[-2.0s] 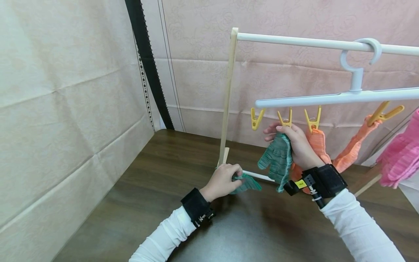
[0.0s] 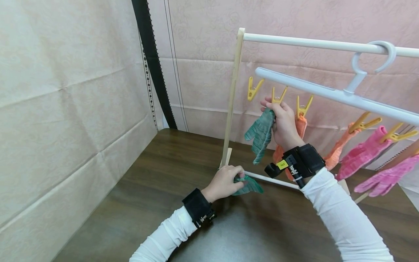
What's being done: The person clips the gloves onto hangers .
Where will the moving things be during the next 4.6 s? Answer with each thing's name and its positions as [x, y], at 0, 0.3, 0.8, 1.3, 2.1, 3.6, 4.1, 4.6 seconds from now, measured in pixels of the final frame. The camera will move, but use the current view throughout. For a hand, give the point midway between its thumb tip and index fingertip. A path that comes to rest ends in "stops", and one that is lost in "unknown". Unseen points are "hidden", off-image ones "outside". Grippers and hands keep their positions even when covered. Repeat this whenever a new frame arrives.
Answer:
green glove: [249, 185] [249, 186] [250, 187] [250, 187] [250, 188] [238, 184] stops
left hand: [243, 181] [243, 182] [244, 182] [244, 182] [244, 183] [233, 178] [230, 178] [229, 178]
right hand: [265, 100] [267, 99] [273, 100] [278, 106] [286, 112] [256, 98] [256, 91] [257, 83]

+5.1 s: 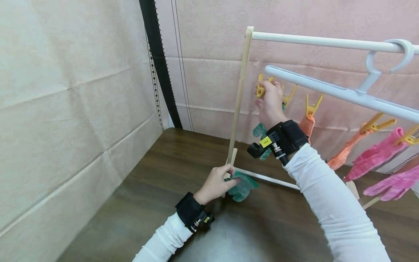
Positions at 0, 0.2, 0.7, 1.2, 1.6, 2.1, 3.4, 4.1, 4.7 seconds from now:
green glove: [242, 186] [243, 186] [244, 186] [246, 186] [248, 186] [247, 185] [252, 171] [255, 167] [258, 165]
pale blue clip hanger: [360, 98] [360, 97] [361, 97] [365, 97] [371, 98] [375, 98] [381, 98] [385, 98] [380, 96]
yellow clothespin: [261, 87] [261, 89] [263, 94] [263, 100] [267, 108] [269, 113] [273, 120] [276, 124] [276, 128]
left hand: [236, 179] [236, 178] [237, 178] [239, 178] [240, 179] [240, 176] [246, 159] [249, 156] [253, 152]
right hand: [262, 79] [261, 80] [265, 82] [267, 91] [270, 99] [273, 104] [280, 110] [283, 115] [285, 119]

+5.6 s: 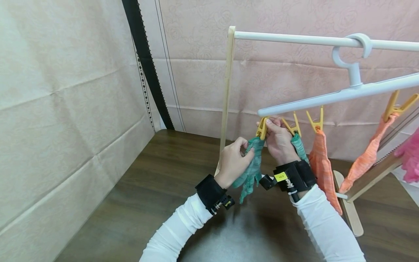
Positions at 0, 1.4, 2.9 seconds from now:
green glove: [250, 166] [249, 150] [244, 131]
pale blue clip hanger: [355, 91] [349, 92] [339, 93]
yellow clothespin: [263, 129] [256, 116] [256, 116]
left hand: [249, 149] [246, 143] [236, 147]
right hand: [270, 122] [261, 129] [256, 145]

